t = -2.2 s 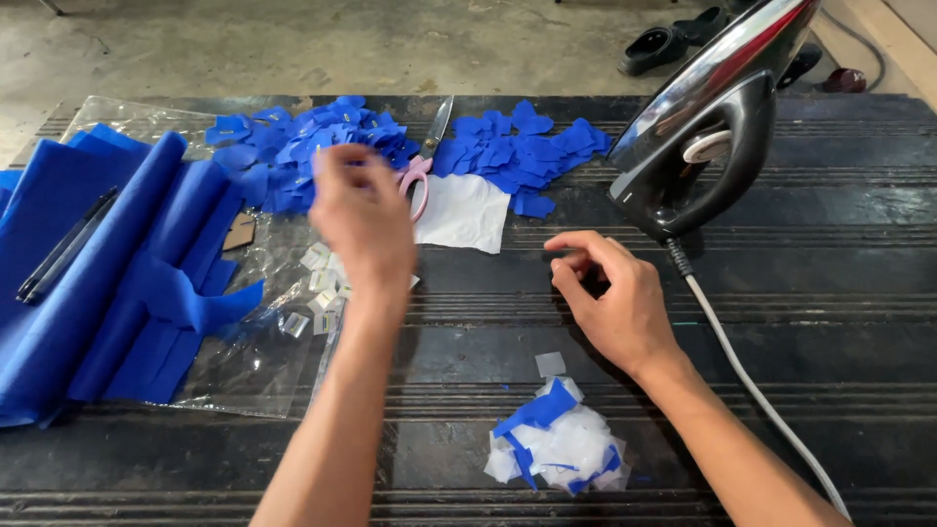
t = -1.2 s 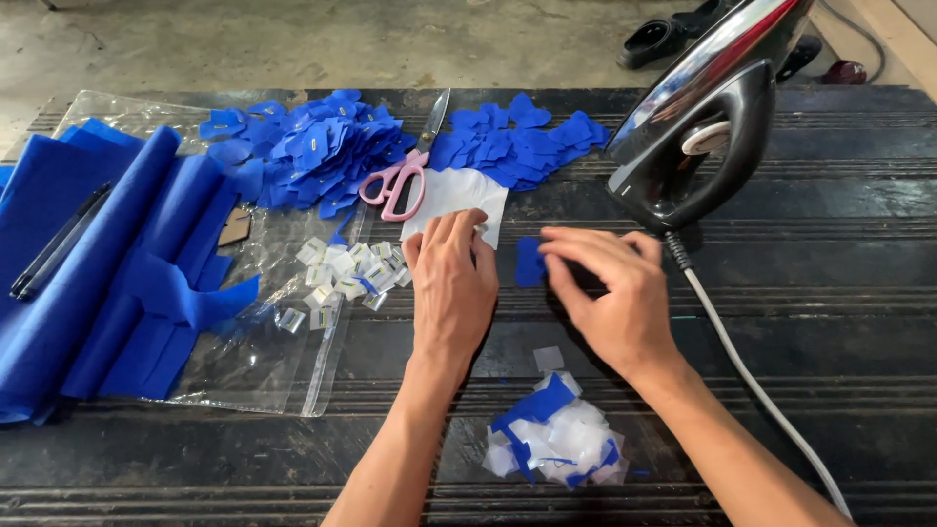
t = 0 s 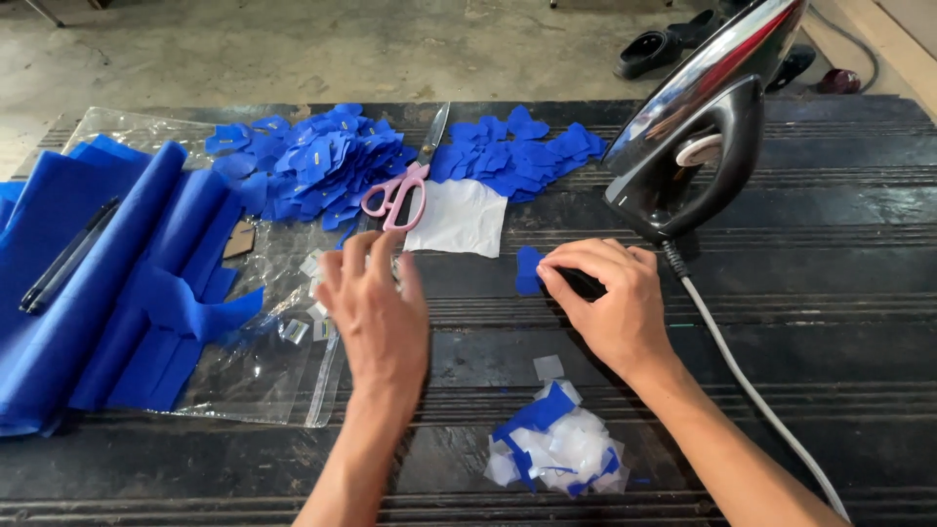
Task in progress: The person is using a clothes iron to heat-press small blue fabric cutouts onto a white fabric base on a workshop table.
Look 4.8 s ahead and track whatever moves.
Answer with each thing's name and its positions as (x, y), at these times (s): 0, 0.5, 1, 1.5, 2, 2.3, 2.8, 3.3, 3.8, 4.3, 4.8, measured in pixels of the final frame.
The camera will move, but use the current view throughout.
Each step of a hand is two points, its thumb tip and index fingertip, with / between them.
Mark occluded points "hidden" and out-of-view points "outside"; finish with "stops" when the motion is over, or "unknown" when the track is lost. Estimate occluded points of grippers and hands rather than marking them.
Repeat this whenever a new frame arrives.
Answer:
small clear square label: hidden hidden hidden (542, 247) (533, 256) (533, 260) (558, 244) (532, 267) stops
left hand: (399, 263)/(400, 240) (391, 272)/(380, 264) (412, 249)/(410, 244) (536, 264)/(537, 245) (520, 266)/(522, 260) (526, 270)/(526, 268) (503, 253)/(512, 246) (519, 283)/(518, 260) stops
right hand: (540, 267)/(544, 266) (541, 265)/(547, 266) (543, 263)/(549, 261) (547, 260)/(547, 240) (538, 269)/(540, 251) (532, 272)/(537, 264) (555, 253)/(561, 249) (535, 274)/(538, 266) (534, 277)/(534, 266) (539, 278)/(537, 254) (536, 279)/(536, 254)

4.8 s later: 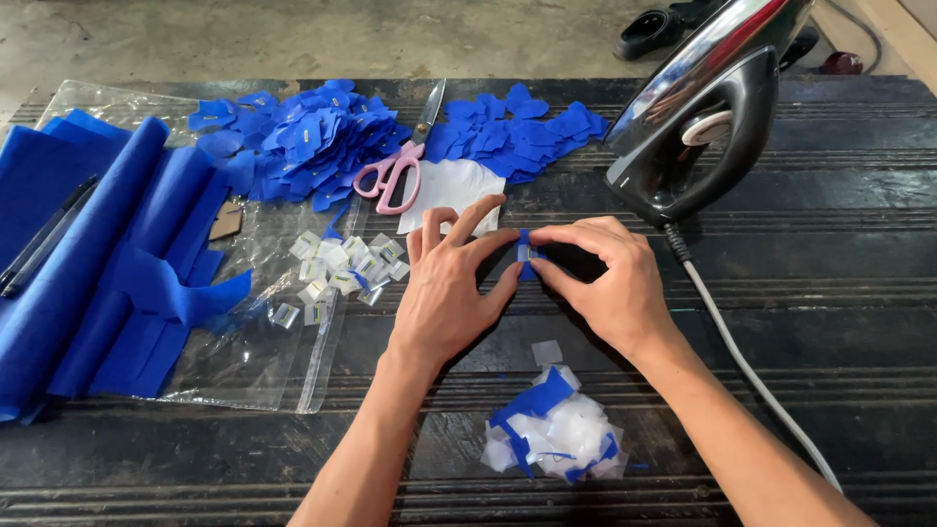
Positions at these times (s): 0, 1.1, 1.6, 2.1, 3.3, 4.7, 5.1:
white fabric square: (454, 192) (454, 192) (454, 192) (454, 192) (454, 192) (470, 198) (523, 240)
left hand: (516, 270)/(514, 240) (517, 271)/(515, 239) (517, 271)/(516, 239) (514, 271)/(516, 240) (515, 271)/(517, 239) (470, 228)/(478, 220) (528, 276)/(520, 232)
right hand: (534, 261)/(534, 235) (535, 262)/(533, 235) (535, 263)/(535, 237) (537, 261)/(534, 237) (535, 264)/(535, 234) (561, 231)/(544, 204) (585, 218)/(553, 210)

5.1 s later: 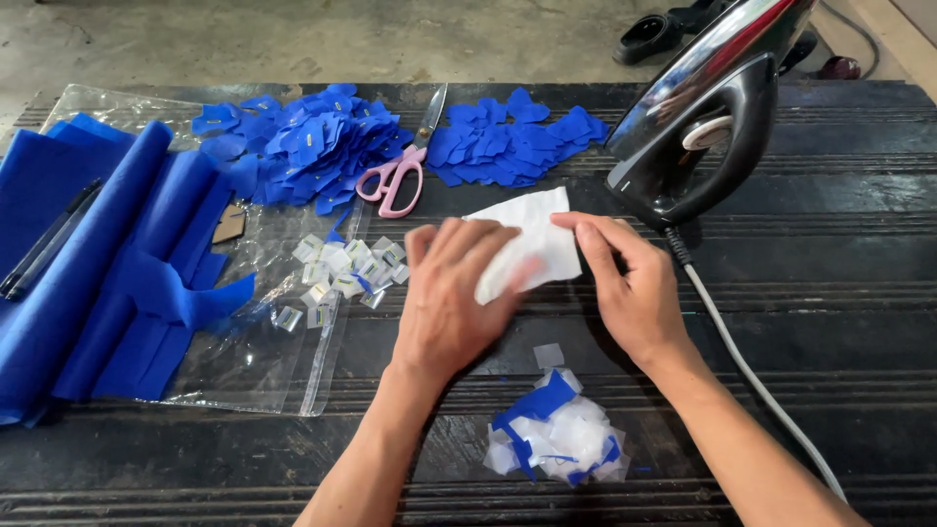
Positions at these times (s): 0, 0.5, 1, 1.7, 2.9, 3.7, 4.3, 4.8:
black and chrome clothes iron: (700, 113) (700, 113) (700, 113) (700, 113) (655, 157) (665, 290) (661, 291) (667, 286)
left hand: (529, 279)/(521, 235) (484, 247)/(479, 246) stops
right hand: (585, 221)/(554, 213) (590, 230)/(566, 230) (572, 246)/(561, 227) (614, 221)/(641, 191) (674, 113)/(685, 139) (617, 260)/(664, 228) (613, 260)/(661, 233) (618, 253)/(666, 237)

